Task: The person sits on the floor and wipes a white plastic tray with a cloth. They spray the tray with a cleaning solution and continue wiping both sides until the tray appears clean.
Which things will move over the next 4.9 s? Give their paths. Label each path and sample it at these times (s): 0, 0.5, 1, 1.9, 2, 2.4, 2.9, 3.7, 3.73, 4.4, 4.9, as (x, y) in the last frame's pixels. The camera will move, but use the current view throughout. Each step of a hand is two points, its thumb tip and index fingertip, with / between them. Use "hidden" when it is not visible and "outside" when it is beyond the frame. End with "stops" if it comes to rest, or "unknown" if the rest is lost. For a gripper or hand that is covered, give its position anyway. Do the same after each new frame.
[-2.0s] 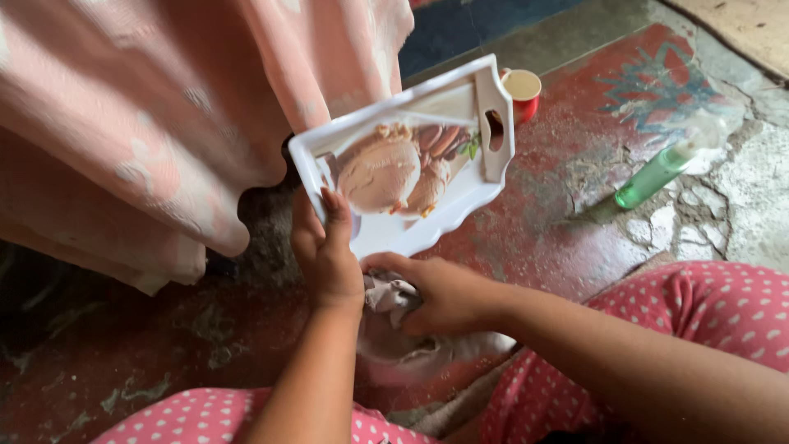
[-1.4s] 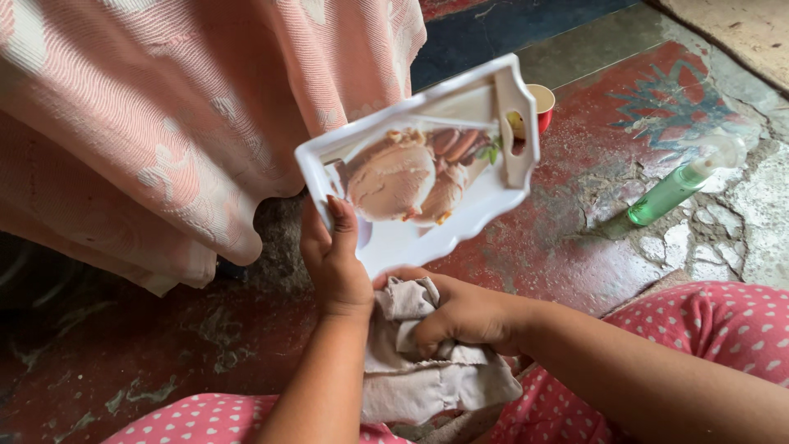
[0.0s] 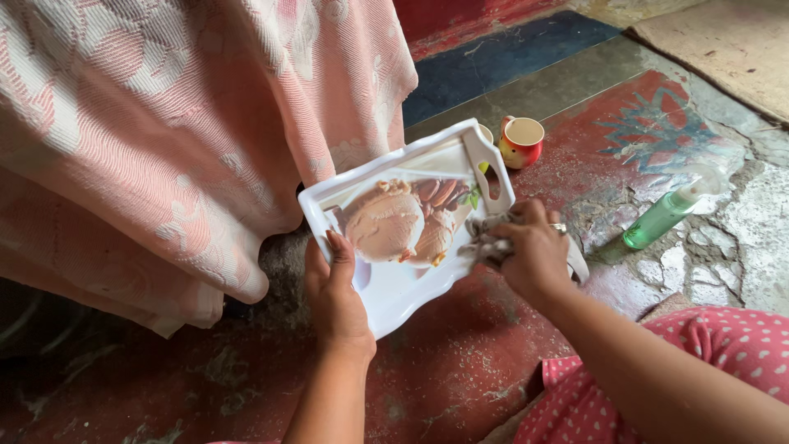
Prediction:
white plastic tray with food print: (406, 222) (459, 252) (467, 270) (480, 268) (474, 262) (483, 271) (487, 277) (452, 283) (455, 280) (432, 266) (427, 266)
light grey cloth: (505, 244) (433, 330) (379, 281) (449, 256) (445, 258) (440, 263) (442, 263) (491, 257) (492, 251) (482, 231) (482, 247)
left hand: (334, 237)/(337, 214) (372, 243)/(386, 228) (344, 247)/(397, 251) (355, 241)/(390, 242) (346, 241)/(392, 238) (355, 249)/(394, 246) (363, 242)/(397, 243) (400, 278)/(387, 230) (399, 281)/(386, 228) (385, 278)/(362, 216) (386, 279)/(368, 216)
right hand: (480, 258)/(480, 241) (418, 358)/(411, 330) (390, 311)/(377, 272) (387, 244)/(387, 238) (375, 255)/(372, 248) (385, 259)/(379, 255) (379, 246)/(389, 233) (467, 228)/(461, 190) (474, 224)/(465, 187) (471, 200)/(477, 161) (461, 230)/(476, 196)

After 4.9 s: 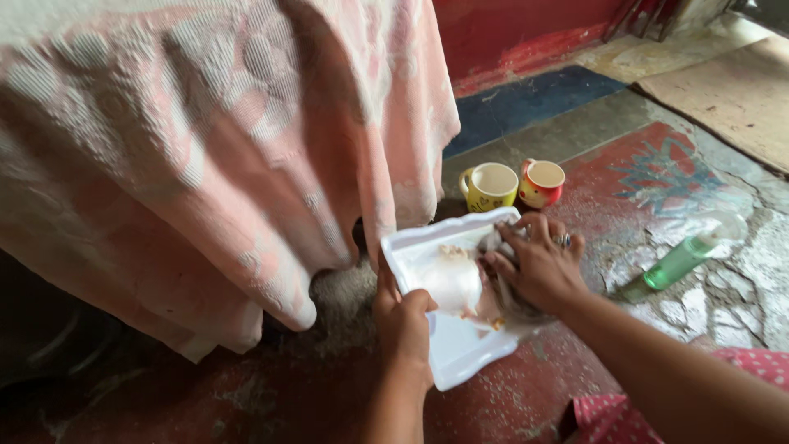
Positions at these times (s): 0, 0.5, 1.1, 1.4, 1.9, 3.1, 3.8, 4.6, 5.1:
white plastic tray with food print: (467, 292) (437, 278) (432, 269) (433, 272) (461, 296) (473, 279) (470, 281) (466, 277) (459, 273)
light grey cloth: (508, 274) (505, 304) (460, 357) (448, 397) (560, 274) (538, 335) (541, 342) (537, 324) (548, 331)
left hand: (429, 304)/(408, 243) (413, 296)/(387, 240) (411, 296)/(377, 240) (402, 299)/(377, 251) (431, 288)/(405, 249) (436, 297)/(421, 253) (436, 299)/(416, 258) (431, 296)/(413, 255) (422, 296)/(402, 255)
right hand: (489, 258)/(501, 226) (466, 284)/(492, 253) (457, 332)/(458, 327) (440, 390)/(425, 369) (562, 287)/(551, 251) (535, 342)/(508, 303) (536, 333)/(505, 291) (535, 313)/(512, 283) (546, 327)/(529, 297)

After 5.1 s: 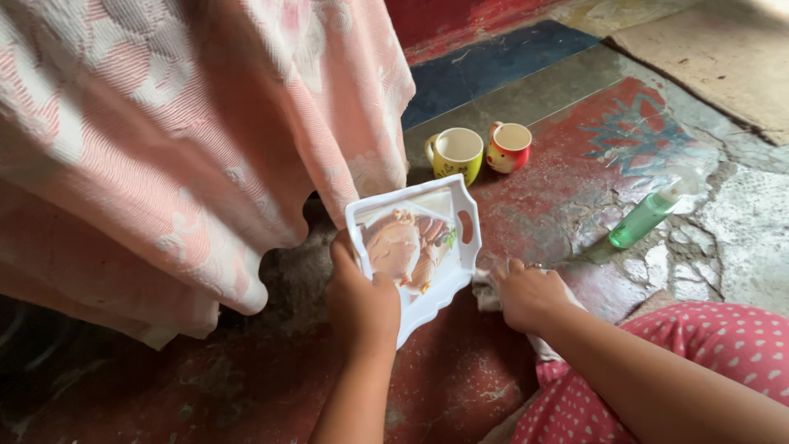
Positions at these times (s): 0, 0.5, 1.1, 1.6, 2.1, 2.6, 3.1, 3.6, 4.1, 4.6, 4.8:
white plastic tray with food print: (413, 253) (406, 241) (382, 212) (385, 209) (388, 217) (406, 228) (437, 271) (470, 301) (503, 312) (506, 311) (458, 279)
light grey cloth: (515, 308) (477, 344) (444, 377) (416, 363) (489, 315) (449, 275) (472, 311) (471, 287) (458, 278) (473, 240) (447, 288)
left hand: (375, 278)/(353, 236) (372, 278)/(340, 235) (348, 281)/(312, 242) (354, 282)/(314, 242) (356, 280)/(317, 237) (365, 252)/(337, 227) (386, 252)/(369, 236) (378, 256)/(378, 250) (407, 248)/(412, 249) (411, 257)/(412, 245) (395, 254)/(380, 236)
right hand: (513, 304)/(497, 274) (463, 320)/(448, 264) (433, 388)/(381, 327) (431, 392)/(381, 310) (460, 305)/(442, 264) (444, 282)/(446, 242) (473, 287)/(463, 267) (409, 318)/(404, 302) (430, 265)/(423, 245) (468, 206)/(479, 185) (417, 310)/(409, 282)

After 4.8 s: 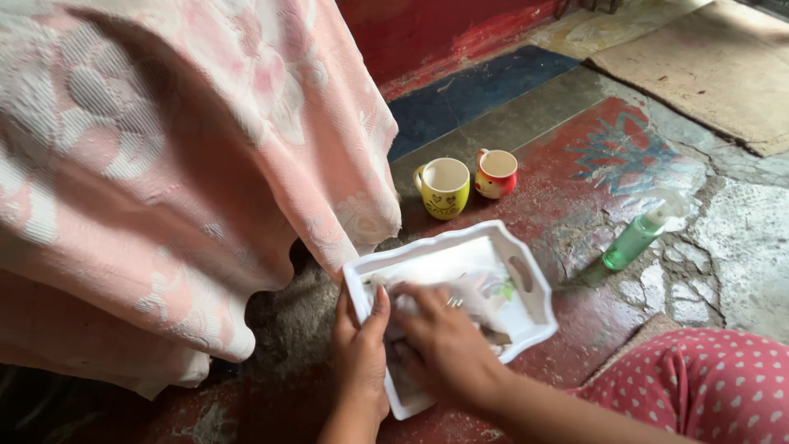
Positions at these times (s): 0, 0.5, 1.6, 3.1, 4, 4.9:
white plastic tray with food print: (448, 311) (446, 327) (444, 317) (401, 309) (408, 313) (412, 309)
light grey cloth: (438, 321) (497, 314) (469, 295) (498, 323) (436, 307) (403, 303)
left hand: (382, 291)/(368, 270) (407, 326)/(382, 264) (377, 290)/(373, 269) (339, 286)/(341, 268) (357, 287)/(339, 265) (364, 290)/(353, 268)
right hand: (408, 345)/(399, 318) (489, 285)/(495, 254) (467, 286)/(466, 248) (482, 307)/(472, 295) (440, 329)/(441, 307) (436, 346)/(403, 299)

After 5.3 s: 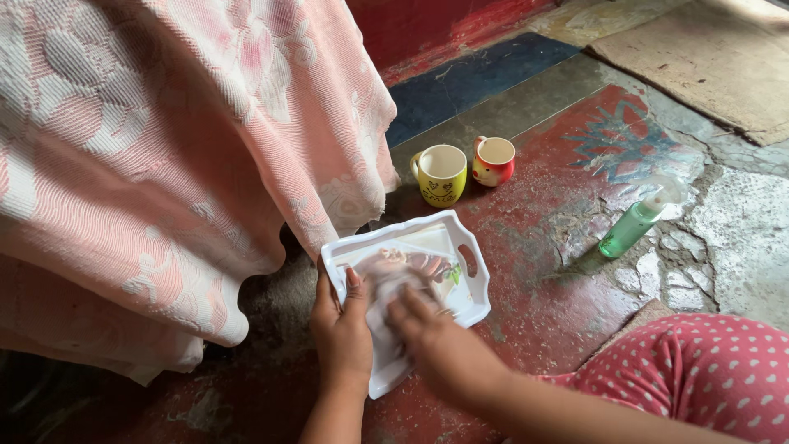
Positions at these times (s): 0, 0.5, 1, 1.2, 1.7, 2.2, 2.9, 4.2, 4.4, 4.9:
light grey cloth: (394, 306) (447, 280) (437, 292) (425, 288) (448, 275) (441, 266) (443, 273) (454, 274) (397, 295) (445, 279)
left hand: (352, 271)/(338, 248) (357, 275)/(341, 252) (352, 277)/(337, 256) (351, 275)/(340, 253) (354, 269)/(341, 245) (362, 273)/(351, 249) (360, 268)/(348, 244) (344, 268)/(335, 248) (332, 264)/(332, 247) (345, 269)/(340, 257)
right hand: (421, 352)/(390, 310) (469, 305)/(448, 262) (447, 311)/(440, 298) (436, 322)/(423, 305) (458, 299)/(443, 275) (441, 275)/(445, 252) (444, 285)/(440, 241) (462, 290)/(447, 239) (413, 329)/(393, 270) (450, 285)/(432, 241)

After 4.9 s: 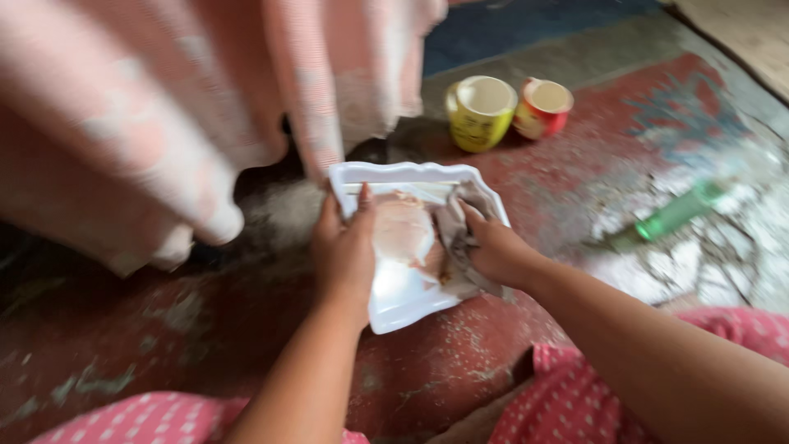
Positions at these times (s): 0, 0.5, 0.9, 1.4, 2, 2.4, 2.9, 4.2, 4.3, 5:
white plastic tray with food print: (415, 242) (418, 234) (417, 235) (416, 233) (414, 230) (413, 230) (418, 222) (406, 215) (401, 206) (483, 217)
light grey cloth: (465, 237) (409, 229) (403, 243) (428, 227) (442, 219) (438, 214) (425, 348) (496, 271) (500, 220) (628, 209)
left hand: (368, 188)/(363, 178) (364, 183)/(357, 169) (362, 179)/(351, 167) (361, 182)/(355, 168) (372, 180)/(356, 157) (375, 180)/(361, 158) (374, 180)/(369, 162) (333, 176)/(327, 164) (307, 178)/(325, 176) (378, 189)/(378, 233)
right hand: (470, 244)/(460, 194) (431, 256)/(402, 199) (427, 269)/(397, 216) (432, 264)/(424, 201) (444, 253)/(441, 193) (441, 251)/(443, 190) (392, 308)/(435, 313) (481, 263)/(483, 232) (489, 232)/(489, 203) (603, 197)/(597, 168)

